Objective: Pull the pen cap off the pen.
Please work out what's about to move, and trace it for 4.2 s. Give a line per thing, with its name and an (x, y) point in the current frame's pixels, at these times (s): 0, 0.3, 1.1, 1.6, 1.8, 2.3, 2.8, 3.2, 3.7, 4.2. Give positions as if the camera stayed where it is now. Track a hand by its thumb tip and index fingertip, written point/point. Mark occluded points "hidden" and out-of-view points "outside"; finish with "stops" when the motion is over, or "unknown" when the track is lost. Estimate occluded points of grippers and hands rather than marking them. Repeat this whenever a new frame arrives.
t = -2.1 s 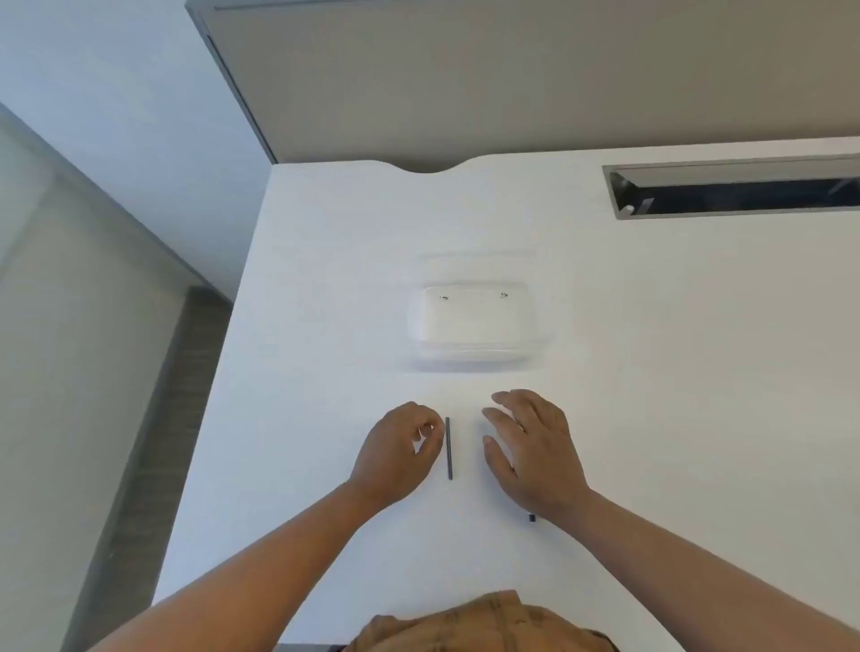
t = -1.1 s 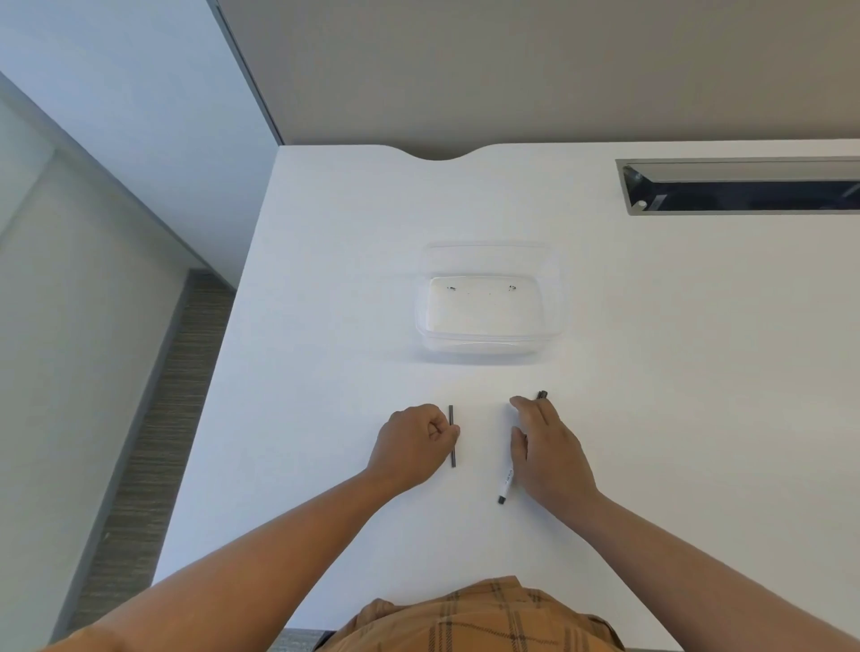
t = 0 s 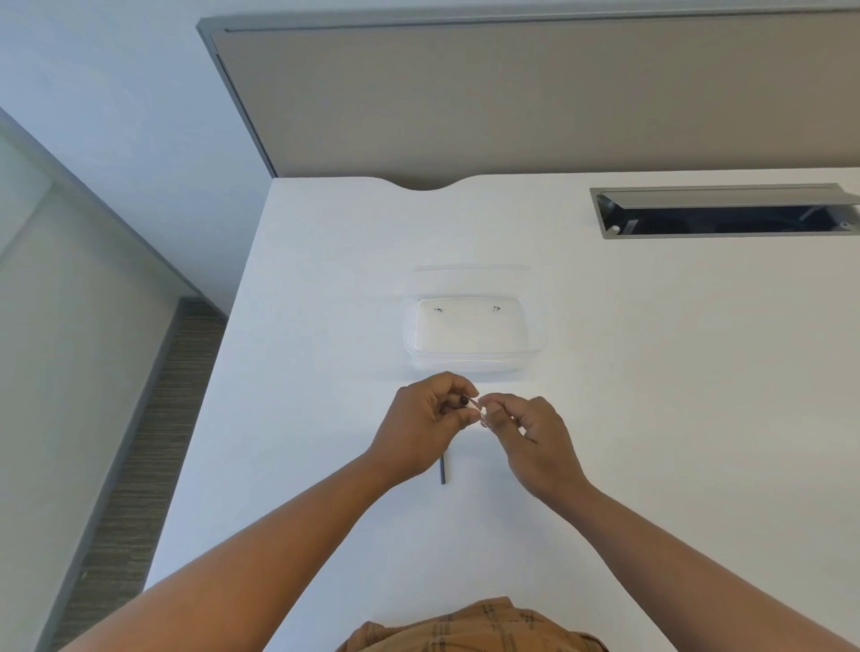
white pen barrel with black end: (494, 414) (488, 418) (518, 442) (520, 444) (519, 449) (482, 456) (418, 425) stops
left hand: (473, 411)/(476, 399) (455, 407)/(471, 402) (449, 425)/(460, 437) (451, 440)/(441, 453) (456, 444)/(438, 450) (464, 404)/(476, 410) (474, 414)/(482, 416) (473, 423)/(475, 432) (475, 426)/(479, 437) (476, 425)/(480, 438)
right hand: (492, 404)/(473, 409) (479, 415)/(461, 402) (470, 430)/(469, 438) (466, 437)/(471, 451) (468, 443)/(474, 458) (470, 418)/(460, 405) (480, 407)/(493, 443) (488, 416)/(505, 451) (490, 420)/(496, 454) (491, 428)/(503, 454)

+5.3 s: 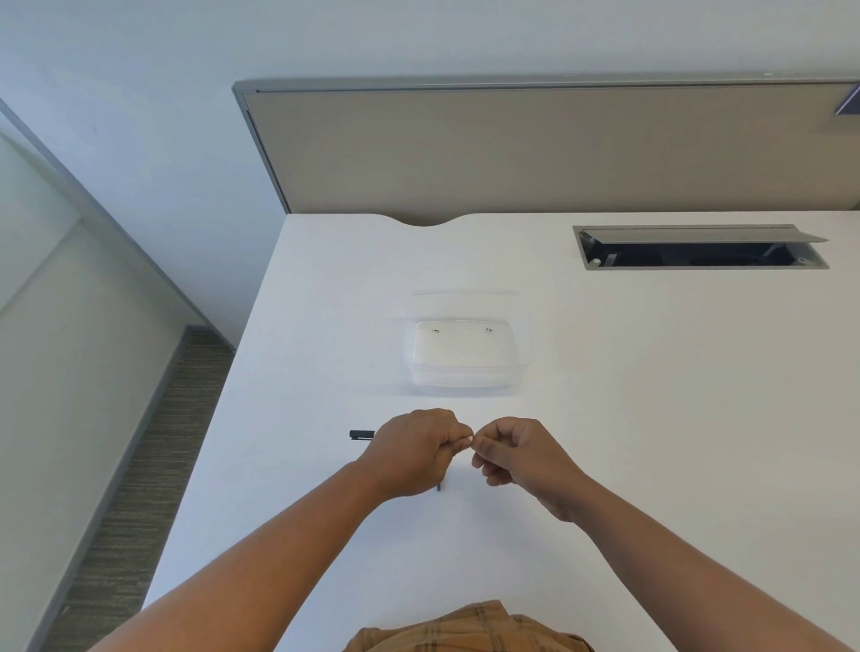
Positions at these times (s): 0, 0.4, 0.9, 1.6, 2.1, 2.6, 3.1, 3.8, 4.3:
white pen barrel with black end: (410, 436) (410, 438) (410, 437) (412, 439) (414, 440) (413, 440) (414, 441) (406, 457) (402, 460)
short black pen cap: hidden hidden (478, 439) (482, 439) (484, 441) (485, 443) (489, 445) (528, 431) (529, 431)
right hand: (475, 436)/(474, 454) (474, 435)/(476, 454) (480, 431)/(480, 454) (490, 443)/(482, 449) (485, 435)/(486, 461) (489, 441)/(488, 449) (493, 450)/(484, 453) (533, 441)/(535, 445) (530, 441)/(538, 447)

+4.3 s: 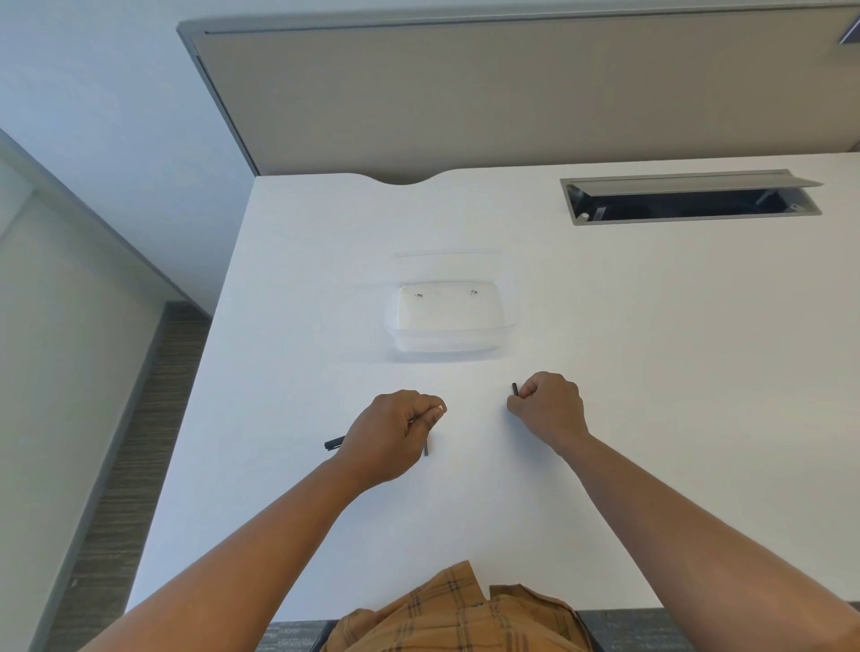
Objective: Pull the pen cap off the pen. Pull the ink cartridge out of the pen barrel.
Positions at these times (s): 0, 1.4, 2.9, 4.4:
white pen barrel with black end: (386, 428) (479, 382) (462, 375) (421, 358)
left hand: (434, 406)/(430, 424) (441, 402)/(452, 402) (394, 407)/(400, 376) (450, 394)/(450, 386)
right hand: (517, 402)/(526, 408) (473, 379)/(469, 385) (457, 370)/(468, 388) (455, 408)/(454, 387)

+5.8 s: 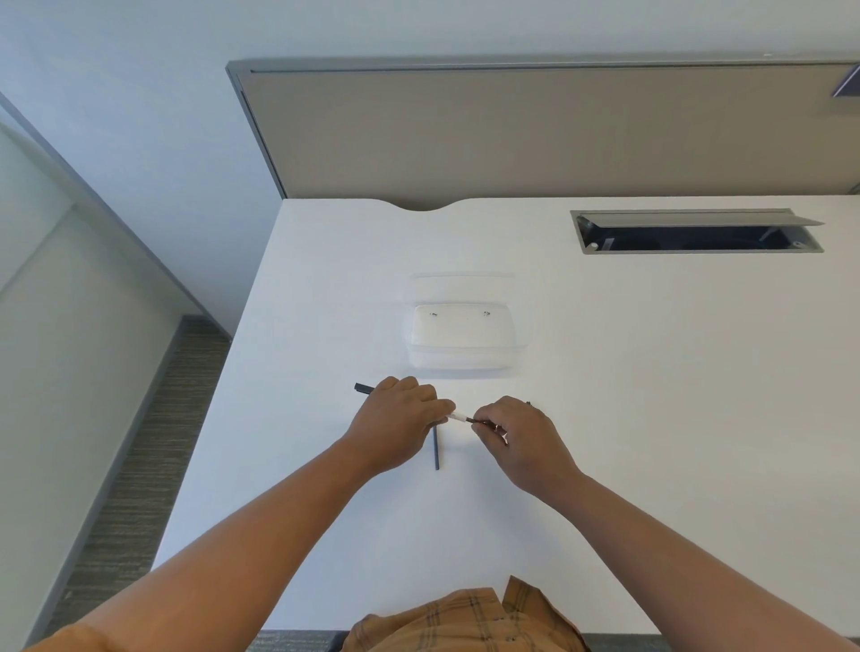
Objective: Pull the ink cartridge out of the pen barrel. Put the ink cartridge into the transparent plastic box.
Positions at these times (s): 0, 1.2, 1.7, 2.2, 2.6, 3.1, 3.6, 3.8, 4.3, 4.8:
white pen barrel with black end: (410, 403) (402, 417) (386, 423) (386, 416) (385, 409) (385, 408) (386, 409) (388, 408) (387, 410) (381, 423)
thin dark ink cartridge: (480, 422) (483, 427) (489, 417) (493, 397) (502, 348) (489, 323) (464, 336) (461, 364) stops
left hand: (437, 413)/(447, 409) (431, 421)/(439, 417) (416, 414)/(419, 423) (412, 403)/(410, 415) (413, 396)/(410, 408) (412, 396)/(411, 407) (413, 399)/(408, 411) (413, 401)/(409, 411) (413, 402)/(407, 413) (409, 411)/(405, 425)
right hand: (479, 425)/(475, 426) (483, 428)/(473, 431) (489, 422)/(483, 421) (492, 391)/(492, 393) (498, 342)/(500, 340) (489, 319)/(487, 320) (467, 331)/(459, 334) (469, 330)/(460, 327) (479, 313)/(470, 310) (478, 386)/(471, 385)

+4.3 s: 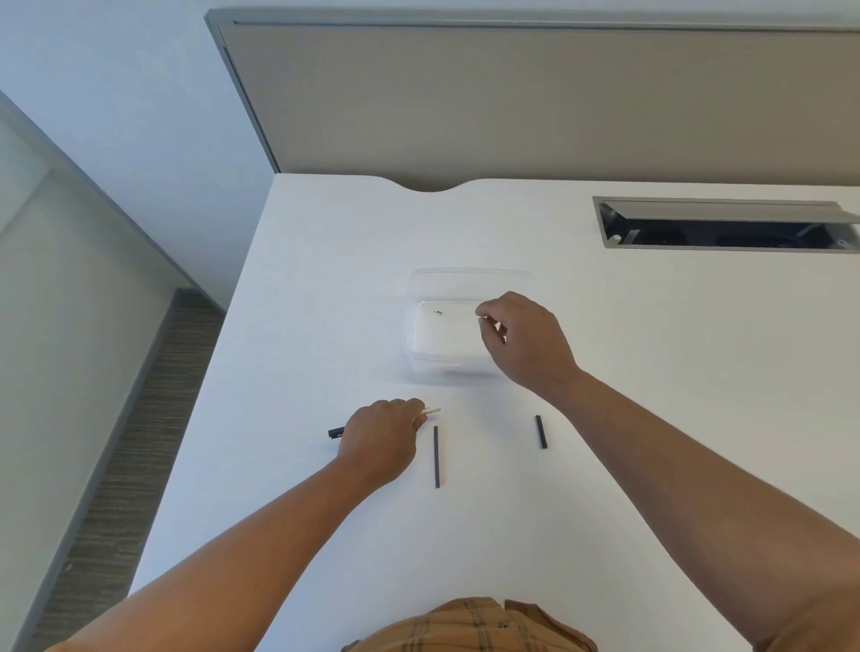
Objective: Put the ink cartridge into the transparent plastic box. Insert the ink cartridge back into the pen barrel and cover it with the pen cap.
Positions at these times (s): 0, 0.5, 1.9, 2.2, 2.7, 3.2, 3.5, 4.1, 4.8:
white pen barrel with black end: (384, 422) (378, 436) (372, 463) (371, 465) (390, 442) (411, 422) (411, 424) (412, 429) (426, 425)
thin dark ink cartridge: (437, 457) (437, 457) (437, 457) (439, 455) (469, 410) (494, 380) (490, 381) (487, 388) hidden
left hand: (413, 413)/(407, 426) (409, 425)/(404, 439) (405, 449)/(406, 448) (404, 449)/(406, 446) (412, 431)/(413, 448) (433, 414)/(446, 414) (436, 416)/(450, 413) (435, 419)/(449, 415) (442, 421)/(453, 412)
right hand: (490, 321)/(480, 317) (485, 403)/(478, 401) (439, 457)/(454, 465) (433, 456)/(453, 462) (470, 414)/(475, 425) (489, 389)/(497, 388) (487, 393)/(493, 387) (485, 401)/(488, 392) (470, 416)/(471, 406)

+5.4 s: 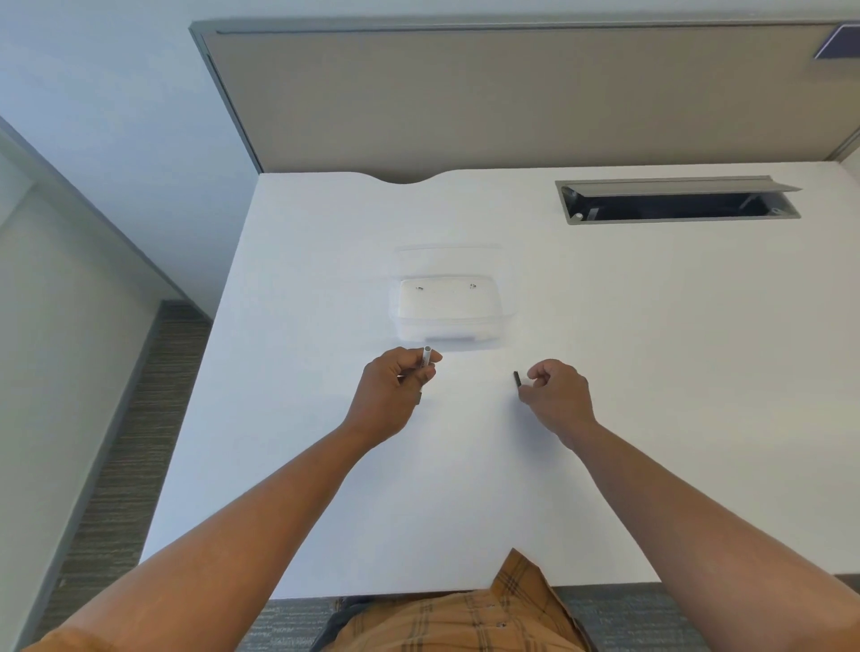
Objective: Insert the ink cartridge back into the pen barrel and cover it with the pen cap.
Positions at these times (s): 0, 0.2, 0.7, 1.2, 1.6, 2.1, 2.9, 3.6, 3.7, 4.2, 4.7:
white pen barrel with black end: (423, 371) (425, 373) (425, 374) (421, 369) (412, 368) (408, 367) (402, 375) (404, 370) stops
short black pen cap: (519, 383) (519, 385) (508, 377) (465, 339) (460, 339) (458, 348) (466, 366) (470, 362) stops
left hand: (426, 367)/(437, 361) (427, 370)/(438, 363) (427, 369)/(438, 366) (429, 366)/(441, 359) (422, 362)/(438, 343) (422, 361)/(438, 338) (433, 367)/(449, 354) (440, 364)/(439, 378) (440, 363)/(437, 379) (445, 365)/(441, 386) (441, 364)/(443, 387)
right hand: (527, 392)/(528, 381) (522, 400)/(530, 398) (513, 391)/(515, 393) (476, 351)/(473, 348) (474, 347)/(470, 342) (474, 350)/(468, 351) (469, 358)/(469, 376) (475, 363)/(473, 372) (474, 363)/(472, 372) (475, 359)/(479, 385) (473, 365)/(468, 369)

